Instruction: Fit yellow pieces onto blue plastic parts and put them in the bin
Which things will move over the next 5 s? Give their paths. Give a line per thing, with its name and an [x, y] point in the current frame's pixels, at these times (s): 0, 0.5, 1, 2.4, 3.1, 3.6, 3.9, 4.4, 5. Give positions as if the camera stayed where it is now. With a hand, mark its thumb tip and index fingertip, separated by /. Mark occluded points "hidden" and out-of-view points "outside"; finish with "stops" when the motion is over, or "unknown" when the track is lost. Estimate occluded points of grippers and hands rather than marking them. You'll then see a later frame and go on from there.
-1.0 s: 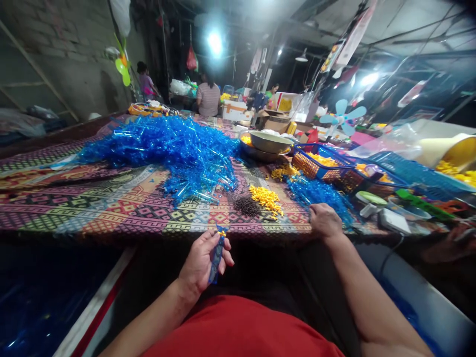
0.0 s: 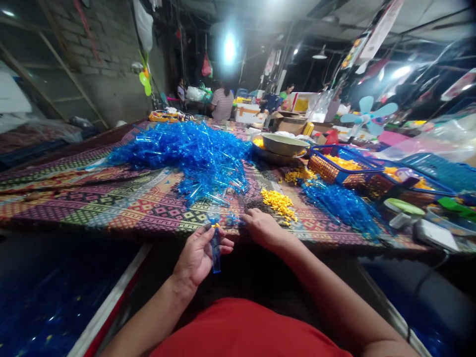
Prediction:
translucent blue plastic body: [216, 248] [209, 244] [219, 242] [228, 239] [214, 221] [229, 234] [234, 237] [233, 234] [222, 237]
translucent blue plastic cover: [234, 221] [232, 220] [229, 231] [233, 230] [214, 213] [231, 229] [235, 234] [234, 232] [223, 235]
left hand: [219, 229]/[220, 229] [217, 234]/[217, 225] [226, 238]/[228, 223] [225, 239]/[227, 219] [225, 227]/[222, 222] [231, 245]/[233, 238] [232, 253]/[238, 249] [229, 249]/[231, 253] [214, 243]/[219, 238]
right hand: [249, 225]/[245, 222] [232, 227]/[228, 221] [229, 235]/[227, 228] [230, 231]/[231, 234] [219, 248]/[224, 263] [230, 251]/[229, 219] [219, 254]/[222, 227] [218, 243]/[217, 227] [238, 224]/[236, 222]

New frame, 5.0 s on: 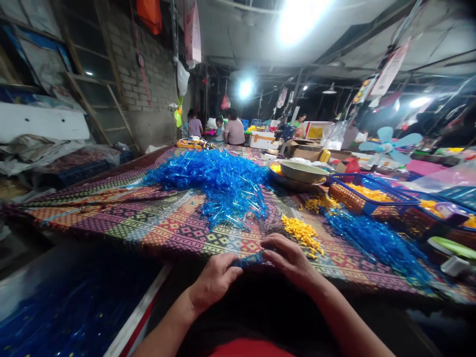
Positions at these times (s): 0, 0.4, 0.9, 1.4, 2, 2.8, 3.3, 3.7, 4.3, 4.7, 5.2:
translucent blue plastic body: [249, 262] [240, 253] [254, 261] [256, 264] [251, 268] [245, 248] [261, 258] [259, 270] [248, 264] [85, 276] hidden
translucent blue plastic cover: [251, 260] [240, 251] [255, 259] [257, 261] [251, 267] [245, 245] [263, 255] [260, 269] [250, 258] [84, 272] hidden
left hand: [242, 267]/[246, 263] [242, 243]/[242, 241] [259, 271]/[265, 270] [248, 278]/[256, 265] [240, 273]/[246, 272] [255, 252]/[256, 244] [261, 270]/[265, 261] [265, 284]/[269, 282] [244, 277]/[248, 280] [96, 277]/[85, 280] [227, 250]/[228, 245]
right hand: [267, 250]/[263, 247] [257, 257]/[252, 253] [257, 258]/[253, 254] [261, 261]/[259, 256] [260, 276]/[261, 271] [264, 264]/[260, 262] [271, 277]/[264, 237] [255, 258]/[257, 258] [254, 266]/[248, 243] [243, 228]/[242, 222] [247, 252]/[242, 249]

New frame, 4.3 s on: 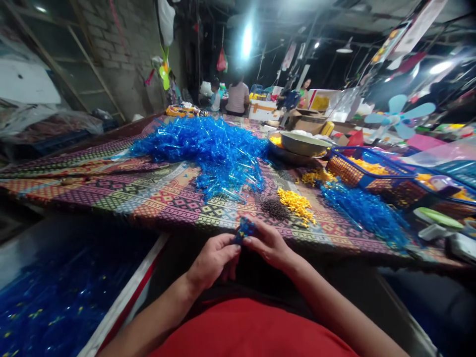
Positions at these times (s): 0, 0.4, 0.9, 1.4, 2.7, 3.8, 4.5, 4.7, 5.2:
translucent blue plastic body: [242, 234] [75, 248] hidden hidden hidden hidden hidden hidden hidden
translucent blue plastic cover: [245, 229] [74, 244] hidden hidden hidden hidden hidden hidden hidden
translucent blue plastic body: hidden hidden [230, 219] [241, 243] [251, 252] [246, 256] [241, 256] [236, 255] [236, 256]
small yellow plastic piece: hidden hidden hidden hidden [255, 236] [252, 234] [246, 233] [242, 233] [240, 234]
left hand: [238, 246]/[242, 248] [89, 248]/[77, 251] [221, 221]/[222, 217] [246, 227]/[245, 230] [261, 245]/[259, 241] [257, 235]/[255, 245] [251, 234]/[249, 244] [246, 234]/[245, 243] [245, 234]/[244, 244]
right hand: [248, 236]/[243, 214] [238, 200]/[237, 195] [242, 223]/[236, 220] [311, 223]/[307, 225] [258, 235]/[257, 237] [275, 219]/[276, 224] [295, 209]/[296, 213] [304, 205]/[304, 208] [335, 212]/[337, 212]

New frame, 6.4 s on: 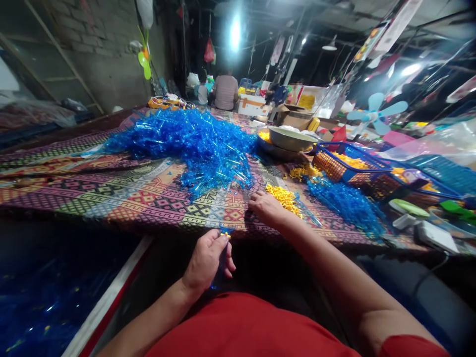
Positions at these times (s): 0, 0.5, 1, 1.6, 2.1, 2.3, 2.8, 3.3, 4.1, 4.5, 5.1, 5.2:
translucent blue plastic body: [222, 258] [220, 255] [216, 254] [218, 253] [216, 255] [214, 255] [214, 251] [223, 235] [225, 245] [224, 249] [227, 230] [228, 228]
small yellow plastic piece: [227, 235] [225, 232] [220, 230] [223, 229] [220, 231] [219, 232] [220, 226] [224, 232] [226, 239] [228, 237] [227, 225] [228, 224]
left hand: [229, 236]/[228, 249] [227, 234]/[227, 245] [223, 231]/[223, 243] [226, 230]/[225, 241] [223, 232]/[223, 244] [222, 233]/[222, 244] [221, 228]/[221, 240] [224, 234]/[225, 242] [230, 241]/[229, 252] [229, 243]/[232, 249] [230, 230]/[232, 236] [232, 229]/[234, 236]
right hand: [253, 208]/[254, 210] [246, 209]/[247, 213] [242, 213]/[241, 216] [240, 217]/[235, 218] [244, 216]/[240, 218] [243, 218]/[243, 218] [240, 220]/[240, 221] [230, 231]/[231, 231] [236, 237]/[231, 238] [236, 233]/[231, 234] [237, 230]/[228, 226] [238, 229]/[229, 227]

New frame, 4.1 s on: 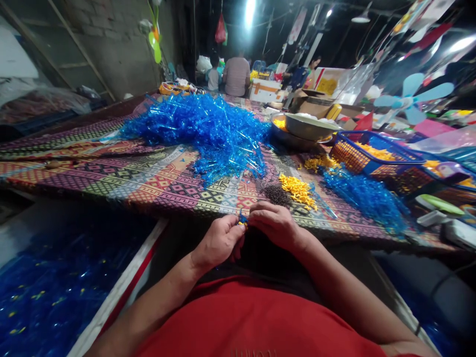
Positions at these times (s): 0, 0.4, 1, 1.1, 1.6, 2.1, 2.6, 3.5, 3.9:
translucent blue plastic body: [240, 230] [239, 233] [242, 216] [243, 214] [236, 232] [234, 214] [233, 232] [224, 231] [234, 222]
small yellow plastic piece: [242, 224] [243, 222] [242, 211] [243, 210] [241, 210] [239, 210] [238, 210] [223, 212] [233, 205]
translucent blue plastic cover: [326, 206] [326, 206] [326, 206] [326, 206] [326, 206] [326, 206] [317, 195] [239, 198] [240, 191]
left hand: [245, 227]/[244, 237] [244, 228]/[247, 234] [245, 216]/[247, 222] [247, 215]/[249, 222] [243, 213]/[248, 225] [240, 212]/[242, 224] [235, 212]/[240, 216] [227, 219]/[226, 214] [236, 212]/[235, 208]
right hand: [252, 223]/[247, 224] [252, 219]/[246, 220] [252, 217]/[243, 212] [253, 215]/[244, 213] [250, 215]/[242, 216] [235, 216]/[233, 215] [319, 195]/[318, 192] [245, 202]/[242, 196] [246, 200]/[245, 190]

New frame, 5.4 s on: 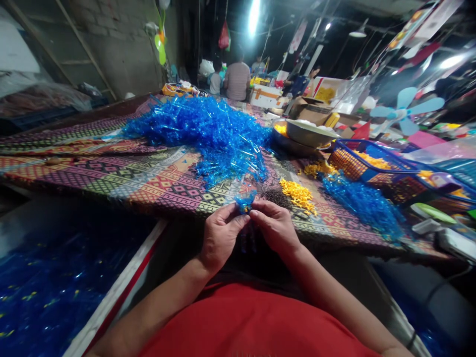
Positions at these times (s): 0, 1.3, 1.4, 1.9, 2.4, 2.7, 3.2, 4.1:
small yellow plastic piece: [246, 209] [241, 207] [239, 205] [239, 201] [246, 205] [247, 206] [244, 209] [245, 212]
translucent blue plastic cover: [251, 212] [253, 210] [257, 205] [250, 208] [251, 208] [252, 209] [247, 200] [250, 200]
left hand: [249, 215]/[251, 204] [240, 216]/[245, 210] [238, 215]/[244, 213] [237, 211]/[242, 207] [246, 215]/[250, 207] [245, 215]/[252, 209] [243, 216]/[250, 210] [248, 219]/[252, 216]
right hand: [251, 214]/[250, 205] [253, 202]/[251, 203] [252, 199]/[253, 198] [249, 201]/[246, 200] [248, 207]/[249, 205] [249, 208]/[252, 206] [248, 212]/[249, 208] [251, 216]/[253, 214]

